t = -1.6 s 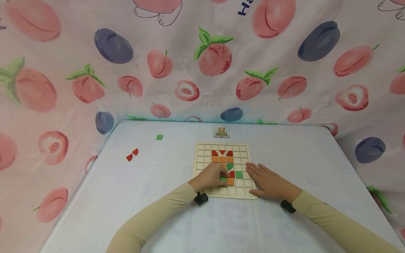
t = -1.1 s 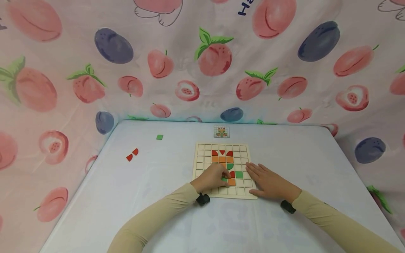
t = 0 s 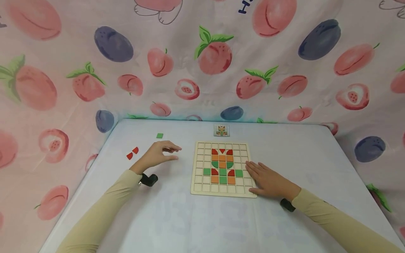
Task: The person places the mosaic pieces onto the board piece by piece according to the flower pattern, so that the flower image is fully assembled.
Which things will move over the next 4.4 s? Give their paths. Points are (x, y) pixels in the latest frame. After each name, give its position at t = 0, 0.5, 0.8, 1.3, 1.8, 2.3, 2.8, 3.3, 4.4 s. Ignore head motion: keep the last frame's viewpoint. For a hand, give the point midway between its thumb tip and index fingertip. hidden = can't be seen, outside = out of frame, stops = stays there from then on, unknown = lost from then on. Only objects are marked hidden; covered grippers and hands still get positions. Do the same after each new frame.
red quarter-circle tile: (130, 156) (130, 156) (130, 156) (129, 156) (132, 157) (137, 159) (140, 158) (144, 158) (151, 159)
left hand: (181, 154) (145, 143) (134, 148) (132, 157) (133, 159) (137, 159) (141, 158) (147, 160) (153, 160)

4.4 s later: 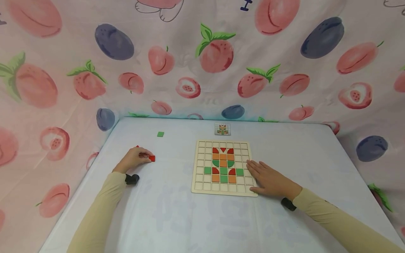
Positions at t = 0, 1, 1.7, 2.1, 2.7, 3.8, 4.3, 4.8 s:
red quarter-circle tile: (152, 158) (200, 171) (208, 177) stops
left hand: (153, 159) (201, 172) (208, 177) (209, 177) (189, 159) (138, 149) (140, 150) (142, 151)

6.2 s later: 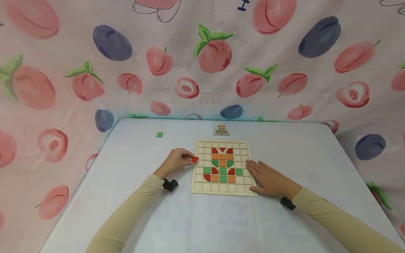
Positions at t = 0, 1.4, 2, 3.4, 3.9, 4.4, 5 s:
red quarter-circle tile: (195, 160) (241, 179) stops
left hand: (196, 161) (242, 180) (240, 179) (169, 134) (161, 133) (162, 136) (161, 137)

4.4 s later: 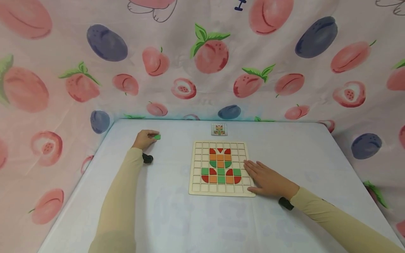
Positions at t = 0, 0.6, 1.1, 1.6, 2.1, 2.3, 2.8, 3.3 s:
green square tile: (157, 137) (156, 137) (159, 142) (174, 150) (197, 166) (206, 171) (218, 183) hidden
left hand: (159, 137) (158, 138) (160, 143) (175, 151) (200, 166) (208, 172) (219, 184) unknown

